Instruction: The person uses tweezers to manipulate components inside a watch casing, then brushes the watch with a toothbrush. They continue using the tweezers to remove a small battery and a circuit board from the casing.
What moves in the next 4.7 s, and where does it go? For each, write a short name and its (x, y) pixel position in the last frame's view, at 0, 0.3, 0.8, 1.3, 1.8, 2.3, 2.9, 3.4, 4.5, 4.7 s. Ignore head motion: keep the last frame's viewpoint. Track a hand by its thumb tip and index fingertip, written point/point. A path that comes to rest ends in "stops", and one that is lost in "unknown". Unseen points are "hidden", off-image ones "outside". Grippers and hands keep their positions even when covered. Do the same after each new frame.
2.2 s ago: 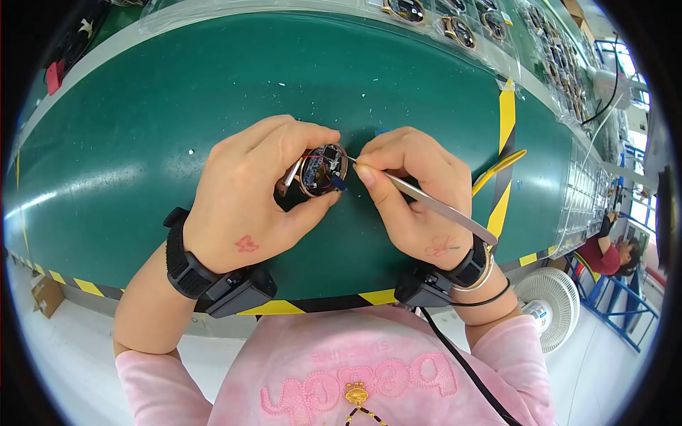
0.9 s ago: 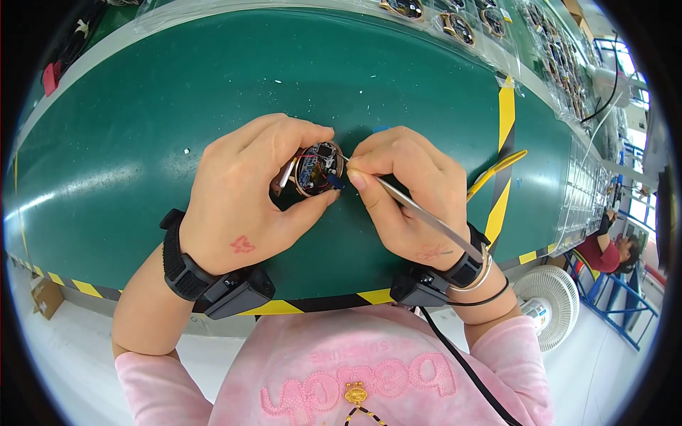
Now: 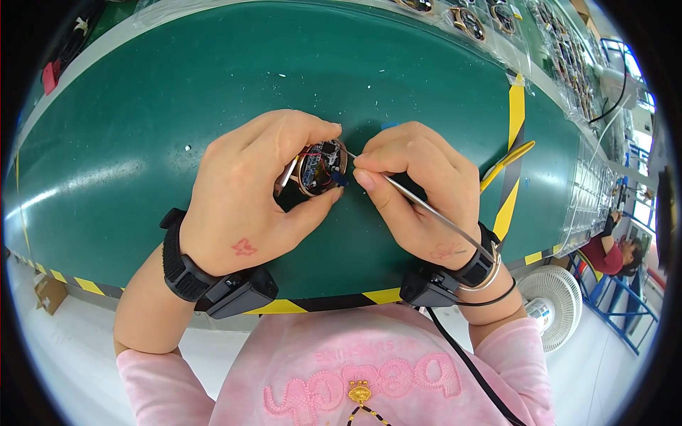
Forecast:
metal tweezers: (420, 202) (419, 203) (422, 209) (427, 205) (438, 186) (441, 172) (441, 173) (413, 213) (438, 175) (434, 196)
right hand: (361, 172)/(369, 165) (360, 173)/(368, 166) (362, 172)/(367, 168) (361, 166)/(366, 162) (361, 157)/(367, 154) (364, 157)/(370, 159) (366, 158)/(373, 153) (356, 177)/(362, 170) (363, 165)/(370, 160) (361, 169)/(367, 162)

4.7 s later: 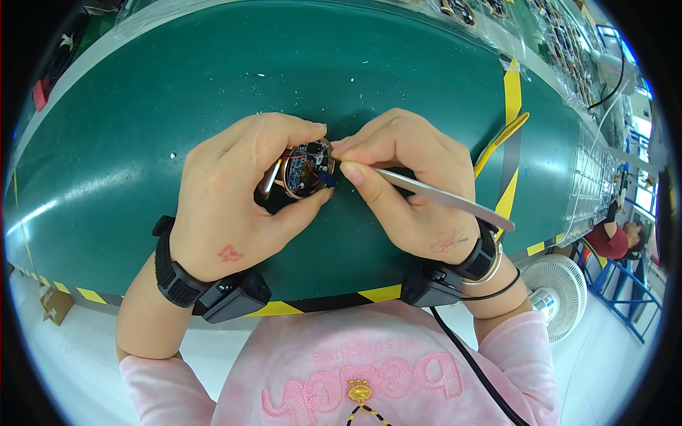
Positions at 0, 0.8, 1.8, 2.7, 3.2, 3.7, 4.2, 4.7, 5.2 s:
open rose-gold watch casing: (309, 168) (305, 164) (303, 172) (304, 171) (305, 172) (301, 165) (299, 172) (299, 166) (295, 163)
metal tweezers: (426, 191) (426, 177) (426, 175) (424, 198) (426, 198) (433, 191) (433, 207) (432, 202) (418, 196)
left hand: (311, 184)/(319, 132) (304, 197)/(314, 134) (294, 205)/(311, 144) (294, 203)/(314, 145) (297, 199)/(316, 145) (296, 206)/(310, 134) (295, 245)/(316, 132) (305, 230)/(320, 129) (308, 192)/(299, 117)
right hand: (349, 166)/(354, 159) (343, 163)/(346, 150) (340, 165)/(342, 155) (355, 178)/(358, 177) (355, 173)/(359, 172) (355, 173)/(358, 164) (362, 180)/(365, 173) (360, 169)/(361, 164) (349, 166)/(349, 149)

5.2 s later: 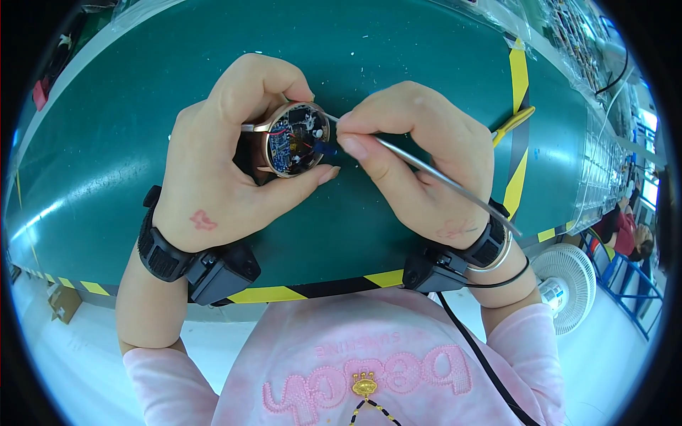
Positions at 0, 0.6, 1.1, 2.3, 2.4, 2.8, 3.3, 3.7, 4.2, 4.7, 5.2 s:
open rose-gold watch casing: (296, 140) (301, 120) (306, 124) (305, 123) (304, 123) (302, 122) (302, 127) (304, 130) (260, 113) (212, 97) (164, 84)
metal tweezers: (426, 169) (505, 80) (473, 109) hidden hidden (435, 184) (451, 137) (446, 132) (488, 112) (494, 123) (386, 136)
left hand: (311, 171)/(299, 92) (322, 160)/(309, 78) (324, 156)/(310, 86) (320, 163)/(308, 86) (319, 164)/(310, 85) (318, 161)/(311, 84) (319, 154)/(315, 90) (318, 151)/(319, 96) (235, 98)/(269, 55) (197, 94)/(219, 74) (204, 119)/(176, 36)
right hand: (352, 140)/(351, 120) (510, 83)/(541, 53) (425, 90)/(414, 83) unknown

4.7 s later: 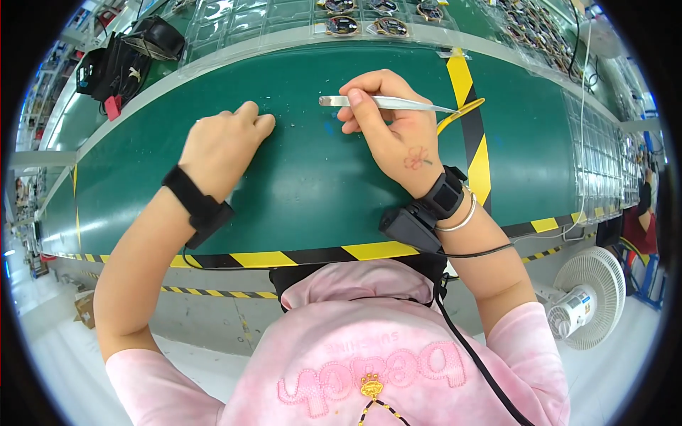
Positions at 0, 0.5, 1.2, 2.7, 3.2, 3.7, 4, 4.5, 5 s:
open rose-gold watch casing: (239, 121) (214, 112) (281, 118) (283, 124) (278, 127) (276, 141) (274, 145) (261, 155) (253, 100)
metal tweezers: (390, 102) (340, 137) (319, 144) stops
yellow toothbrush: (452, 117) (452, 117) (448, 133) (339, 148) (401, 115) (404, 127) (402, 130) (392, 128) (381, 129)
left hand: (232, 122)/(244, 110) (235, 133)/(220, 87) (290, 142)/(283, 90) (298, 145)/(274, 108) (294, 148)/(264, 110) (297, 176)/(259, 119) (291, 182)/(260, 118) (275, 200)/(255, 121) (246, 122)/(254, 90)
right hand: (350, 93)/(343, 93) (335, 123)/(322, 119) (476, 126)/(466, 110) (374, 160)/(368, 146) (416, 136)/(413, 122) (417, 148)/(413, 139) (418, 148)/(412, 137) (408, 145)/(407, 139) (402, 147)/(401, 141)

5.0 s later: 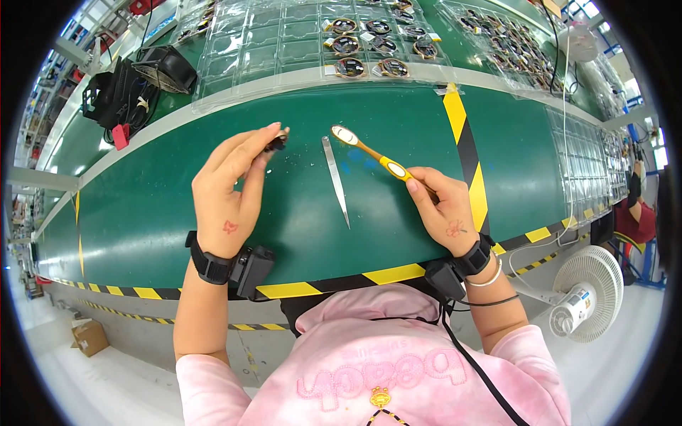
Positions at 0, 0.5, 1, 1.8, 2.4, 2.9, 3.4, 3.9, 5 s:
open rose-gold watch casing: (277, 141) (265, 162) (264, 162) (240, 140) (260, 145) (267, 143) (277, 149) (290, 175) (300, 198)
metal tweezers: (336, 180) (336, 180) (336, 180) (336, 180) (334, 199) (335, 174) (336, 143) (343, 148) (351, 172)
yellow toothbrush: (391, 166) (386, 170) (384, 173) (469, 145) stops
left hand: (269, 161)/(279, 131) (264, 179)/(262, 154) (275, 178)/(259, 151) (210, 138)/(246, 119) (233, 133)/(273, 131) (240, 134)/(272, 123) (297, 174)/(282, 122) (308, 196)/(305, 148) (311, 227)/(316, 178)
right hand: (409, 180)/(407, 175) (405, 186)/(405, 178) (405, 186)/(404, 178) (478, 157)/(481, 146) (353, 191)/(342, 186) (348, 158)/(333, 146) (341, 137)/(336, 130) (355, 144)/(352, 129) (322, 180)/(329, 173)

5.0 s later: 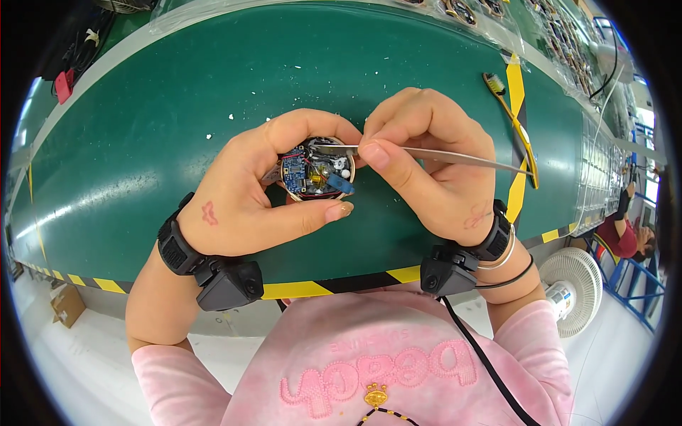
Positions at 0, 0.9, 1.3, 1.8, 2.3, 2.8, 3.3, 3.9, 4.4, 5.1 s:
metal tweezers: (424, 153) (427, 157) (425, 172) (424, 186) (423, 192) (419, 199) (419, 202) (439, 170) (430, 149) (438, 175)
left hand: (333, 218)/(346, 139) (336, 209)/(349, 150) (336, 204)/(342, 145) (337, 199)/(341, 143) (341, 196)/(344, 140) (339, 193)/(345, 138) (338, 184)/(341, 133) (338, 182)/(341, 131) (333, 175)/(341, 139) (333, 176)/(336, 131)
right hand: (365, 150)/(378, 142) (359, 144)/(378, 144) (362, 150)/(378, 154) (359, 150)/(379, 156) (356, 150)/(373, 153) (357, 148)/(371, 153) (361, 143)/(376, 153) (381, 143)/(395, 147) (365, 138)/(382, 145) (374, 139)/(389, 147)

